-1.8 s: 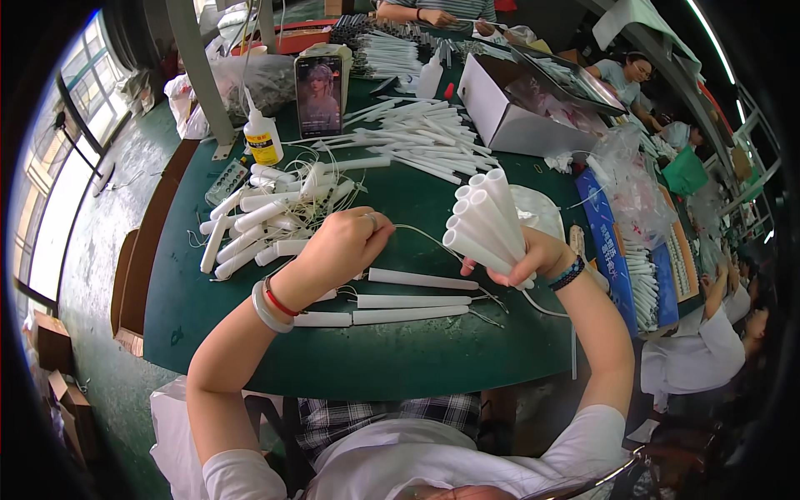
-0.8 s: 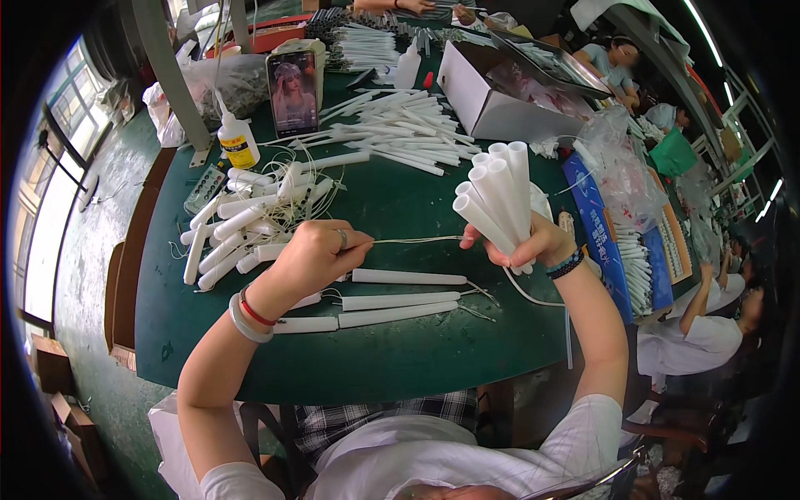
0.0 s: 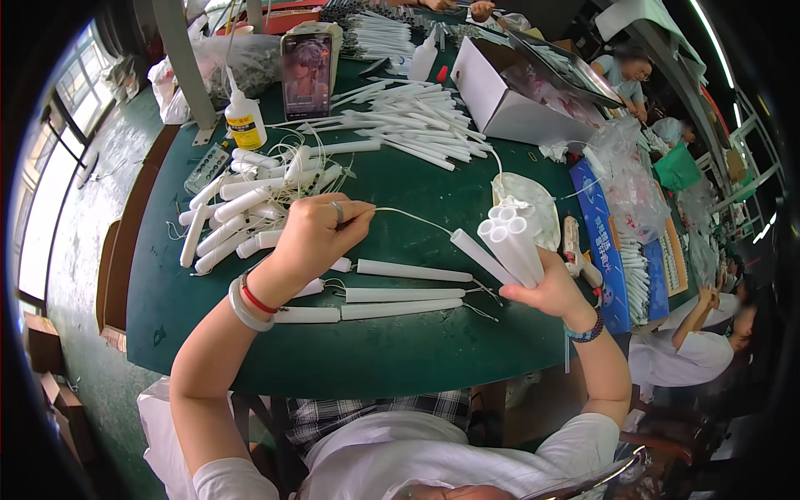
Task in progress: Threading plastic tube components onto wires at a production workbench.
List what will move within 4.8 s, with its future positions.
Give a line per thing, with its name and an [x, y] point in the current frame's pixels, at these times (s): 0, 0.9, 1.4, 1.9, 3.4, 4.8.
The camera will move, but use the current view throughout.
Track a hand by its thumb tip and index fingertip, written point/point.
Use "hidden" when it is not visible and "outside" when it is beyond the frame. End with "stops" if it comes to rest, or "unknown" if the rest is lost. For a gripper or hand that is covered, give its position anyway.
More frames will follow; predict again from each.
bundle of white plastic tubes: [515, 246] [455, 240] [438, 251] [443, 240] [423, 265] [458, 229]
tapered white plastic tube: [485, 259] [411, 238] [400, 242] [400, 236] [398, 242] [389, 238]
short white cylinder with wires: [270, 239] [268, 240] [265, 249] [261, 248] [257, 256] hidden
left hand: [364, 217]/[369, 211] [366, 243]/[362, 240] [364, 239]/[363, 235] [357, 241]/[363, 232] [366, 245]/[371, 227] [358, 243]/[360, 230]
right hand: [504, 295]/[501, 252] [478, 247]/[465, 229] [465, 251]/[450, 237] [467, 247]/[456, 232] [450, 254]/[436, 241] [484, 236]/[475, 223]

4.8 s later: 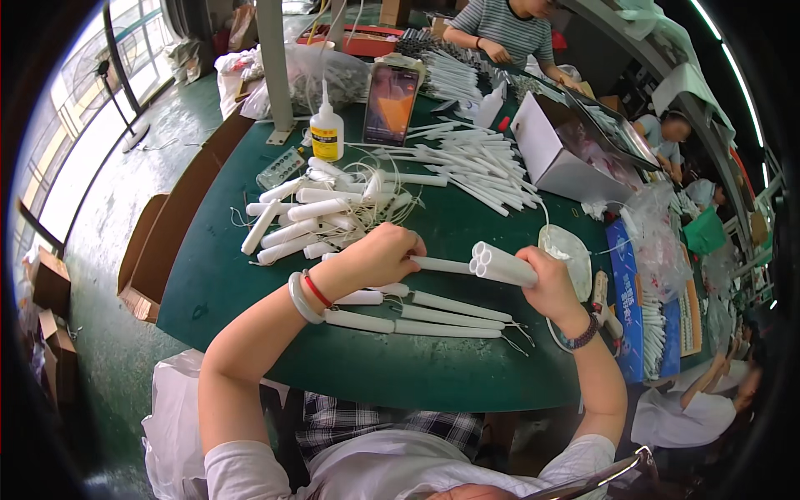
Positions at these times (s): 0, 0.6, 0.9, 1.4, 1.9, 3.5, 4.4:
bundle of white plastic tubes: [504, 266] [507, 250] [490, 238] [477, 235] [486, 255] [646, 234] [561, 251]
tapered white plastic tube: [444, 265] [450, 282] stops
short white cylinder with wires: hidden hidden hidden [399, 185] [383, 185] stops
left hand: [415, 264]/[418, 254] [384, 217]/[392, 211] [403, 211]/[414, 197] [358, 130]/[364, 121] [445, 237]/[449, 225] [426, 205]/[428, 218] [411, 226]/[409, 224]
right hand: [525, 276]/[520, 262] [514, 275]/[519, 253] [494, 264]/[501, 242] [480, 264]/[487, 241] [461, 299]/[455, 243] [579, 263]/[594, 184] [535, 293]/[534, 250]

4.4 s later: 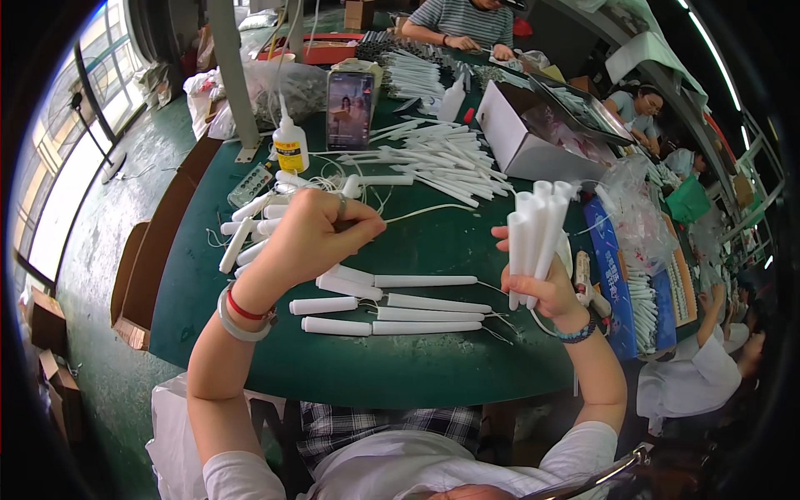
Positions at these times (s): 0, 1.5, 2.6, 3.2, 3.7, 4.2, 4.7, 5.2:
bundle of white plastic tubes: [535, 237] [508, 226] [501, 226] [512, 243] [503, 233] [497, 233] [519, 243] [555, 238]
tapered white plastic tube: hidden [481, 271] [493, 285] [482, 284] [485, 284] [487, 294] [473, 254] [497, 258]
short white cylinder with wires: hidden hidden hidden hidden hidden hidden [378, 296] [408, 308]
left hand: [376, 229]/[374, 227] [397, 243]/[409, 233] [410, 254]/[417, 241] [410, 252]/[415, 245] [409, 251]/[415, 238] [406, 258]/[416, 246] [416, 237]/[424, 240] [422, 239]/[450, 231]
right hand: [512, 283]/[507, 240] [502, 285]/[487, 258] [510, 290]/[485, 267] [499, 304]/[491, 273] [504, 296]/[495, 260] [505, 295]/[487, 266] [498, 300]/[504, 261] [518, 301]/[527, 260]

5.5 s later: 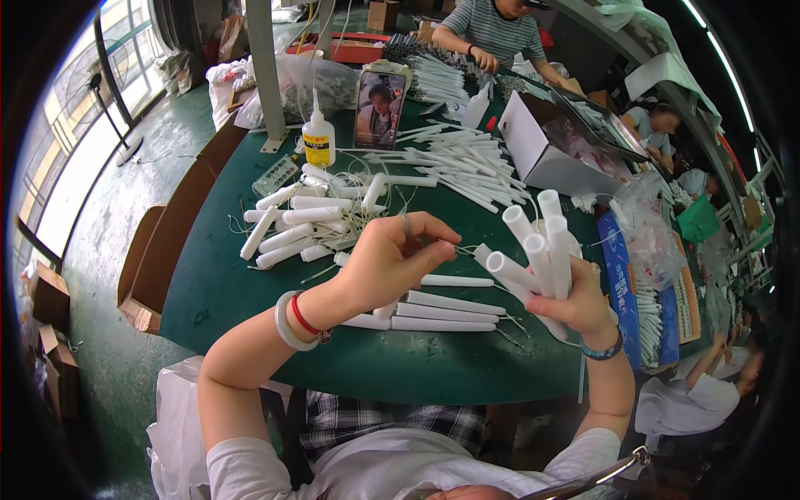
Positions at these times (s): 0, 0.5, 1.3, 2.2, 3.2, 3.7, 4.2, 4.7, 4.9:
bundle of white plastic tubes: [539, 250] [509, 268] [508, 257] [527, 243] [505, 230] [504, 234] [522, 233] [530, 238] [528, 236]
tapered white plastic tube: [512, 286] [499, 299] [498, 303] [499, 276] [493, 288] [460, 245] [493, 273] [502, 285] [503, 288]
short white cylinder with wires: [386, 307] hidden hidden hidden hidden [371, 284] [384, 286] [397, 288] hidden
left hand: [441, 249]/[449, 243] [432, 263]/[443, 252] [433, 263]/[438, 255] [432, 241]/[434, 241] [420, 257]/[433, 247] [424, 237]/[431, 230] [426, 228]/[434, 227] [434, 233]/[438, 239] [428, 230]/[434, 235]
right hand: [529, 308]/[531, 272] [517, 318]/[515, 282] [517, 319]/[508, 286] [510, 304]/[510, 270] [506, 289]/[486, 263] [494, 287]/[495, 251] [509, 292]/[499, 252] [521, 300]/[508, 258] [522, 303]/[509, 264]

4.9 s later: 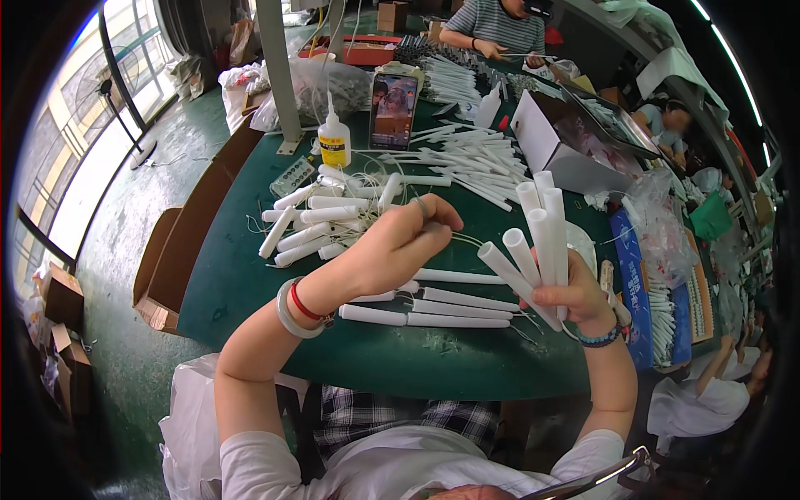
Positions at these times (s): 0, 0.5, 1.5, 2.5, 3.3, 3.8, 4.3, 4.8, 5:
bundle of white plastic tubes: [541, 234] [534, 242] [518, 242] [525, 239] [521, 237] [597, 216] [601, 250] [563, 211] [552, 219]
tapered white plastic tube: [518, 284] [521, 294] [520, 299] [520, 302] [518, 298] [502, 251] [473, 235] [508, 205] [505, 232]
left hand: [446, 228]/[451, 232] [455, 256]/[453, 251] [454, 275]/[453, 266] [460, 275]/[453, 264] [457, 298]/[469, 261] [432, 249]/[435, 232] [430, 230]/[424, 215] [469, 193]/[460, 181] [478, 213]/[472, 205]
right hand: [535, 298]/[524, 261] [538, 300]/[518, 268] [538, 297]/[507, 278] [535, 310]/[511, 275] [533, 302]/[505, 272] [572, 244]/[562, 227] [555, 285]/[563, 268] [548, 249]/[558, 225] [544, 252]/[552, 228]

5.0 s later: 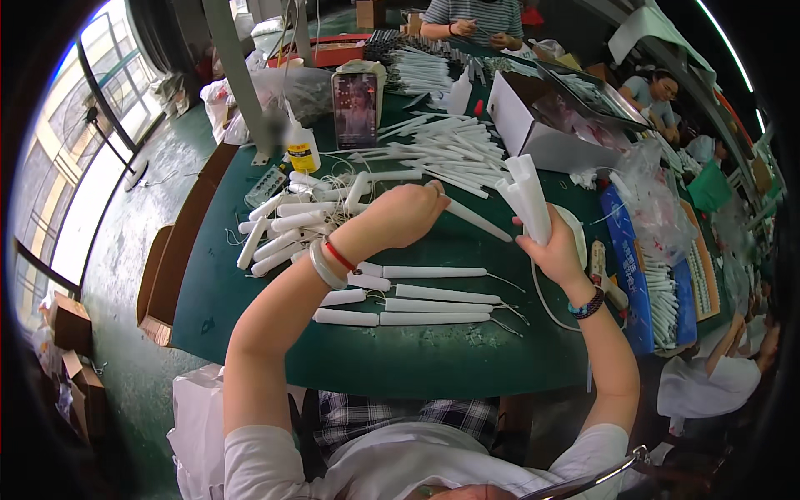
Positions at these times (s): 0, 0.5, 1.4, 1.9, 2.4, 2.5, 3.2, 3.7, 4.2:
bundle of white plastic tubes: [528, 200] [522, 195] [526, 201] [546, 205] [546, 207] [542, 208] [571, 207] [606, 199] [614, 197]
tapered white plastic tube: [475, 219] [462, 229] [466, 222] [466, 228] [465, 230] [463, 231] [480, 240] [488, 242] [480, 214]
left hand: [443, 203]/[437, 194] [426, 219]/[424, 209] [411, 221]/[409, 213] [413, 221]/[412, 217] [413, 225]/[411, 222] [413, 226]/[411, 223] [427, 244]/[424, 237] [428, 257]/[431, 244] [426, 219]/[425, 206]
right hand: [522, 235]/[528, 209] [512, 236]/[515, 205] [520, 238]/[523, 211] [528, 242]/[531, 223] [527, 242]/[531, 227] [527, 242]/[531, 226] [548, 238]/[549, 230] [572, 231]/[578, 209] [586, 223]/[591, 209]

